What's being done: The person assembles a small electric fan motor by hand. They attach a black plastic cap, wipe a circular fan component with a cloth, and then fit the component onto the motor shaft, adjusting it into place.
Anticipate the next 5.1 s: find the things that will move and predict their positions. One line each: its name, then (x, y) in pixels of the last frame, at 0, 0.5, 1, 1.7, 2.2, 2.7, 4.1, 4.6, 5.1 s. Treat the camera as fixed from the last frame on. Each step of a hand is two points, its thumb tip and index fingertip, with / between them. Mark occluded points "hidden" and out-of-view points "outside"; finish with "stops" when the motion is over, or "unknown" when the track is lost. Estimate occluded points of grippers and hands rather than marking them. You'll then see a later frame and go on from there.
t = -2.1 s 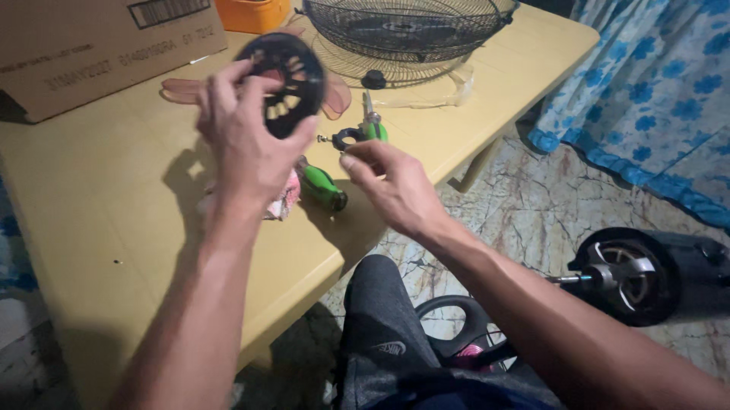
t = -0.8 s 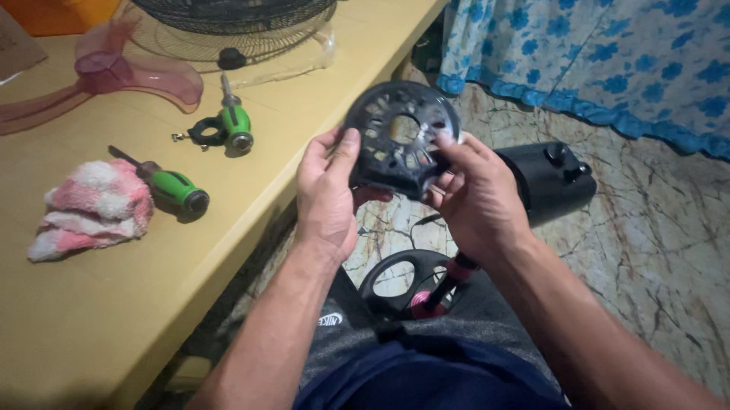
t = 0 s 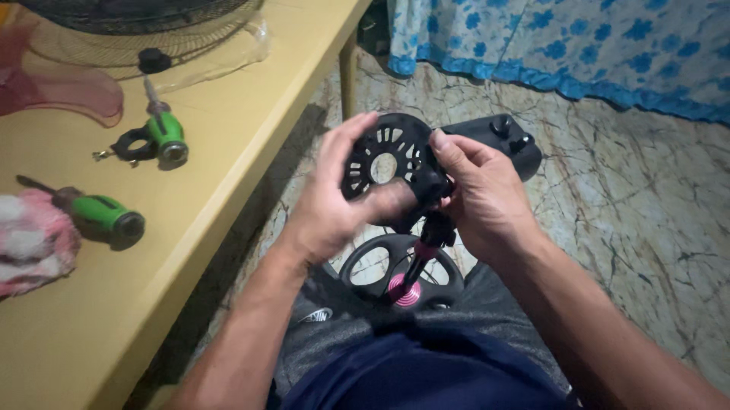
round black vented motor cover: (389, 169) (288, 164) outside outside (164, 175) (242, 160) (278, 193) (261, 195) (272, 186)
pink and white cloth: (32, 241) (32, 241) (32, 241) outside (193, 189) (261, 180) (250, 193) (290, 225) (247, 190)
left hand: (404, 200)/(370, 117) (300, 181)/(275, 123) outside outside (106, 183)/(171, 144) (188, 176)/(263, 143) (219, 186)/(285, 156) (192, 187)/(256, 164) (212, 188)/(275, 160)
right hand: (444, 138)/(428, 144) (345, 123)/(327, 139) (61, 220)/(30, 180) outside (199, 198)/(189, 161) (272, 150)/(265, 111) (284, 196)/(246, 176) (302, 217)/(306, 218) (273, 217)/(260, 204)

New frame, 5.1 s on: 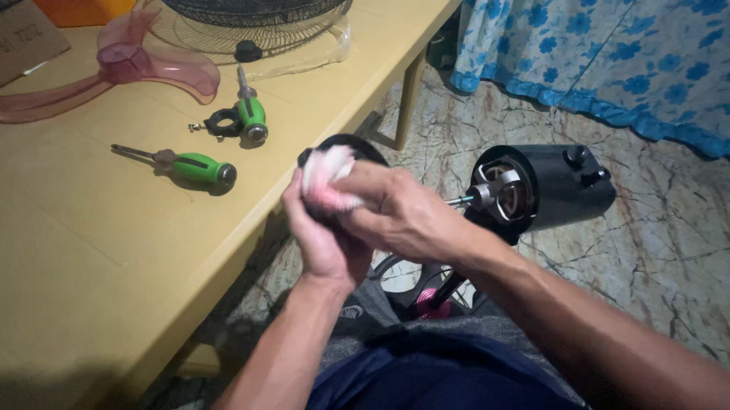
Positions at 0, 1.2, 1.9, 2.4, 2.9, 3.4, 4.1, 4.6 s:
round black vented motor cover: (344, 180) (337, 185) (344, 192) (338, 186) (361, 188) (366, 200) (325, 169) (326, 166)
pink and white cloth: (331, 180) (389, 195) (384, 179) (404, 190) (447, 145) (384, 162) (384, 202) (375, 161)
left hand: (294, 175)/(351, 157) (296, 168)/(341, 154) (310, 162)/(357, 160) (305, 156)/(348, 152) (342, 170)/(343, 160) (332, 172)/(342, 156) (280, 153)/(295, 146) (288, 153)/(312, 142)
right hand: (346, 209)/(333, 195) (401, 194)/(381, 186) (404, 175)/(379, 166) (410, 165)/(386, 165) (453, 140)/(443, 125) (394, 177)/(402, 164) (392, 207)/(389, 201) (378, 169)/(375, 168)

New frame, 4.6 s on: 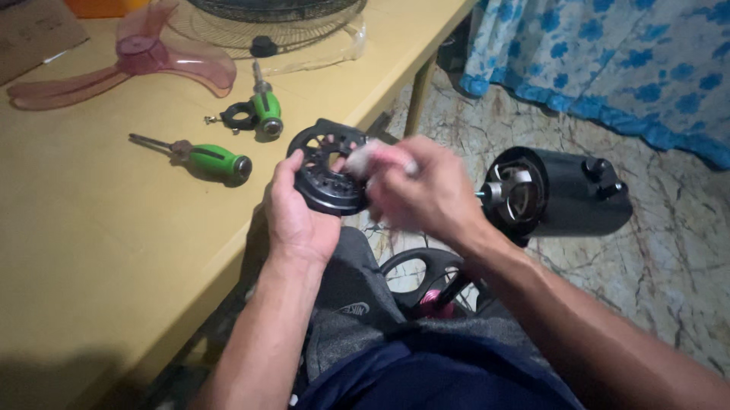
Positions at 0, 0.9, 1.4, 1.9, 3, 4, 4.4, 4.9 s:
round black vented motor cover: (332, 166) (59, 133) (160, 138) (376, 162) (454, 215) (459, 247) (440, 213) (480, 203)
pink and white cloth: (380, 163) (224, 200) (133, 231) stops
left hand: (295, 152)/(319, 142) outside (80, 153)/(102, 121) (341, 157)/(332, 130) (463, 285)/(445, 156) (447, 304)/(474, 194) (468, 269)/(417, 160) (508, 254)/(456, 152)
right hand: (385, 170)/(381, 170) (197, 164)/(183, 174) (246, 115)/(229, 142) (426, 159)/(412, 164) (509, 198)/(483, 200) (489, 200)/(470, 206) (561, 204)/(563, 189) (577, 197)/(590, 165)

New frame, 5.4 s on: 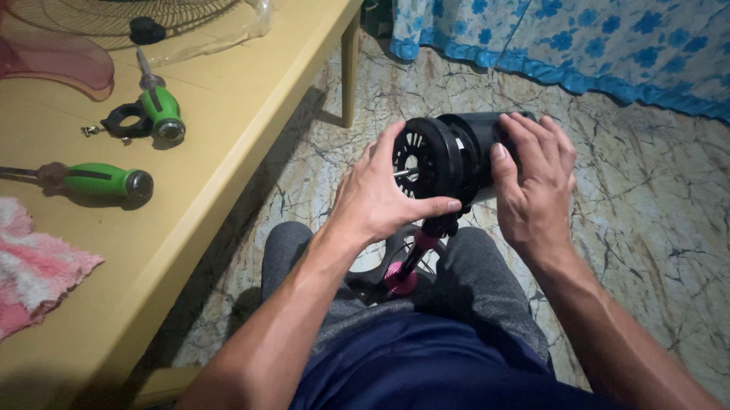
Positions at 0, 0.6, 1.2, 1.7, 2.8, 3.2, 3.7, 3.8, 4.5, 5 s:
round black vented motor cover: (425, 163) (409, 160) (412, 185) (443, 197) (437, 155) (441, 158) (444, 162) (445, 162) (447, 162) (448, 154)
black fan motor on pedestal stand: (485, 154) (479, 148) (480, 144) (449, 123) (481, 135) (481, 135) (481, 135) (481, 135) (482, 129) (466, 114)
left hand: (453, 211)/(396, 120) (447, 198)/(379, 123) (434, 225)/(387, 140) (473, 252)/(404, 147) (488, 189)/(390, 118) (479, 196)/(397, 122) (414, 157)/(412, 130) (417, 156)/(413, 130) (430, 160)/(417, 142) (443, 156)/(420, 130)
right hand: (497, 152)/(504, 120) (515, 140)/(518, 115) (494, 210)/(499, 189) (453, 197)/(442, 180) (495, 190)/(469, 191) (464, 203)/(468, 194) (472, 199)/(494, 187) (474, 198)/(494, 186) (440, 215)/(455, 190) (447, 196)/(448, 189)

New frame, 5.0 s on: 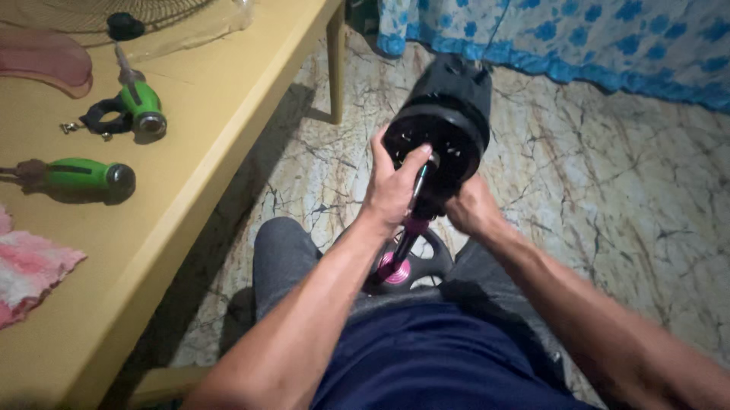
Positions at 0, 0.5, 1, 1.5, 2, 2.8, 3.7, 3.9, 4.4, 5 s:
round black vented motor cover: (431, 148) (418, 135) (421, 135) (421, 133) (422, 133) (424, 140) (422, 137) (423, 136) (417, 166) (405, 171)
black fan motor on pedestal stand: (447, 108) (398, 95) (425, 93) (449, 106) stops
left hand: (426, 151)/(404, 126) (417, 142)/(365, 136) (409, 145)/(369, 148) (390, 141)/(368, 144) (390, 141)/(371, 141) (396, 142)/(376, 129) (393, 141)/(375, 130) (392, 137)/(376, 128) (379, 173)/(369, 149) (369, 180)/(360, 150)
right hand: (434, 192)/(435, 185) (427, 170)/(414, 161) (460, 165)/(460, 142) (459, 144)/(467, 133) (463, 137)/(466, 127) (459, 140)/(465, 134) (456, 139)/(461, 123) (457, 139)/(473, 130) (454, 182)/(472, 164) (457, 174)/(456, 153)

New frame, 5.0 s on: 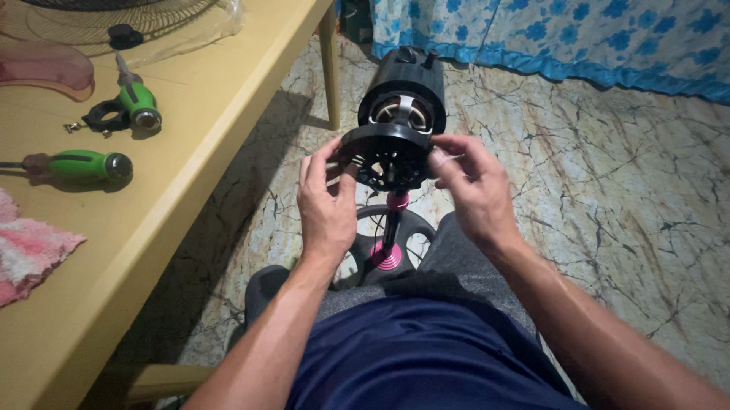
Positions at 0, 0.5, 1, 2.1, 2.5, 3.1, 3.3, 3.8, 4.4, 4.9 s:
round black vented motor cover: (386, 158) (381, 157) (391, 159) (408, 138) (404, 142) (405, 129) stops
left hand: (351, 168)/(341, 139) (345, 169)/(336, 143) (355, 169)/(346, 142) (377, 148)/(364, 126) (373, 152)/(360, 132) (376, 142)/(361, 126) (376, 142)/(362, 129) (373, 139)/(359, 117) stops
right hand: (434, 159)/(435, 140) (433, 135)/(434, 129) (429, 128)/(441, 127) (444, 151)/(449, 136) (440, 154)/(444, 135) (439, 139)/(451, 129) (439, 137)/(449, 128) (436, 156)/(444, 143) (435, 146)/(446, 133) (443, 168)/(428, 150)

